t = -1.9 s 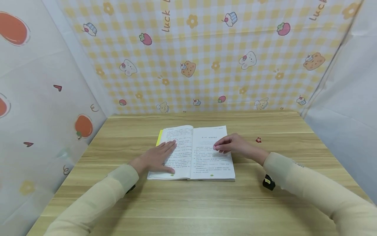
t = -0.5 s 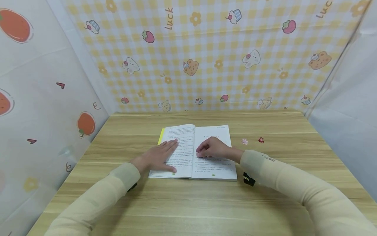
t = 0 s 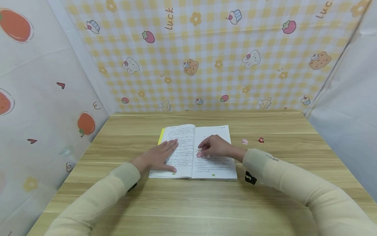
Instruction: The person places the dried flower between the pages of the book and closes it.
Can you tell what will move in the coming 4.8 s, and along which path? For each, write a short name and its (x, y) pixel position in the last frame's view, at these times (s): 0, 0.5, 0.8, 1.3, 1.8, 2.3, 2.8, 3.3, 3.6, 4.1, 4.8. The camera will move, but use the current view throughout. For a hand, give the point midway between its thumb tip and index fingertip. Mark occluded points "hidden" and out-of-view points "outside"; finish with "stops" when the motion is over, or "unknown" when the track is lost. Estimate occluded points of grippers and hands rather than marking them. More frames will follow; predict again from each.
right hand: (198, 153) (209, 139) (214, 133) (216, 131) (218, 131) (218, 131) (220, 126) (226, 128) (226, 132) (208, 146) (192, 154)

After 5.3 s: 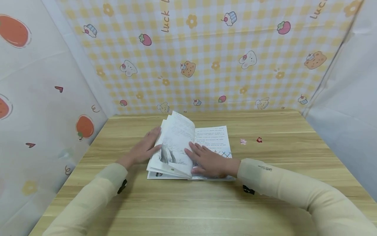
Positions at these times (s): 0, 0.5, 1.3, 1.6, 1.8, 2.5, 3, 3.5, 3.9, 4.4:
left hand: (158, 137) (156, 129) (178, 156) stops

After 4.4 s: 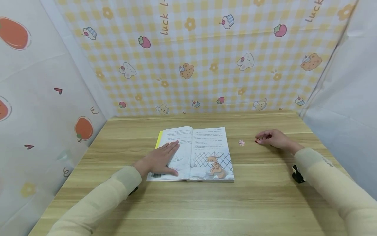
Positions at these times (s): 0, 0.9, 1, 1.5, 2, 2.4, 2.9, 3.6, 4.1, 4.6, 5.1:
dark red dried flower: (257, 140) (257, 141) (257, 141) (244, 137) (225, 139) (210, 146) (197, 152) stops
right hand: (257, 140) (257, 141) (256, 140) (245, 137) (226, 140) (209, 145) (196, 151) (193, 153) (191, 151) (202, 143) (213, 133)

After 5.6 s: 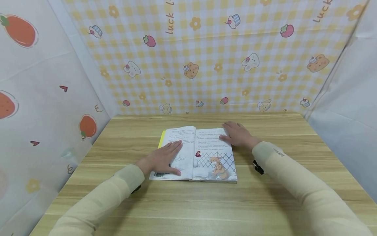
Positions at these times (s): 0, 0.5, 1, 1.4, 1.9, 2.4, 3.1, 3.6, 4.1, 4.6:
right hand: (220, 131) (219, 132) (219, 131) (221, 128) (225, 127) (223, 131) (202, 149) (194, 159) (190, 163) (188, 163)

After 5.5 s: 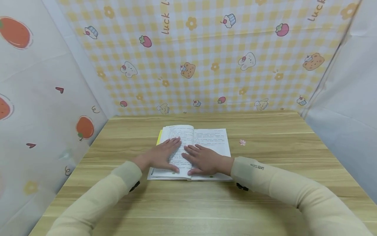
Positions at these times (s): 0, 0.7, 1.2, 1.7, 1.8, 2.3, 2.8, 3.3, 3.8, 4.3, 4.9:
pale pink dried flower: (242, 142) (242, 142) (242, 142) (242, 142) (242, 142) (242, 142) (242, 143) (242, 142) (242, 141) (240, 141) (222, 141)

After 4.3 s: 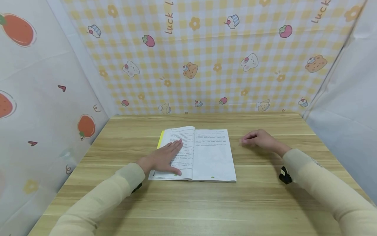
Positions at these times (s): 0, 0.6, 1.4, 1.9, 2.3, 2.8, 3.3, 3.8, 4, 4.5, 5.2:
pale pink dried flower: (242, 142) (224, 142) (201, 151) stops
right hand: (241, 142) (223, 144) (200, 150) (196, 154) (196, 154) (201, 148) (216, 144) (224, 144) (226, 147) (227, 148) unknown

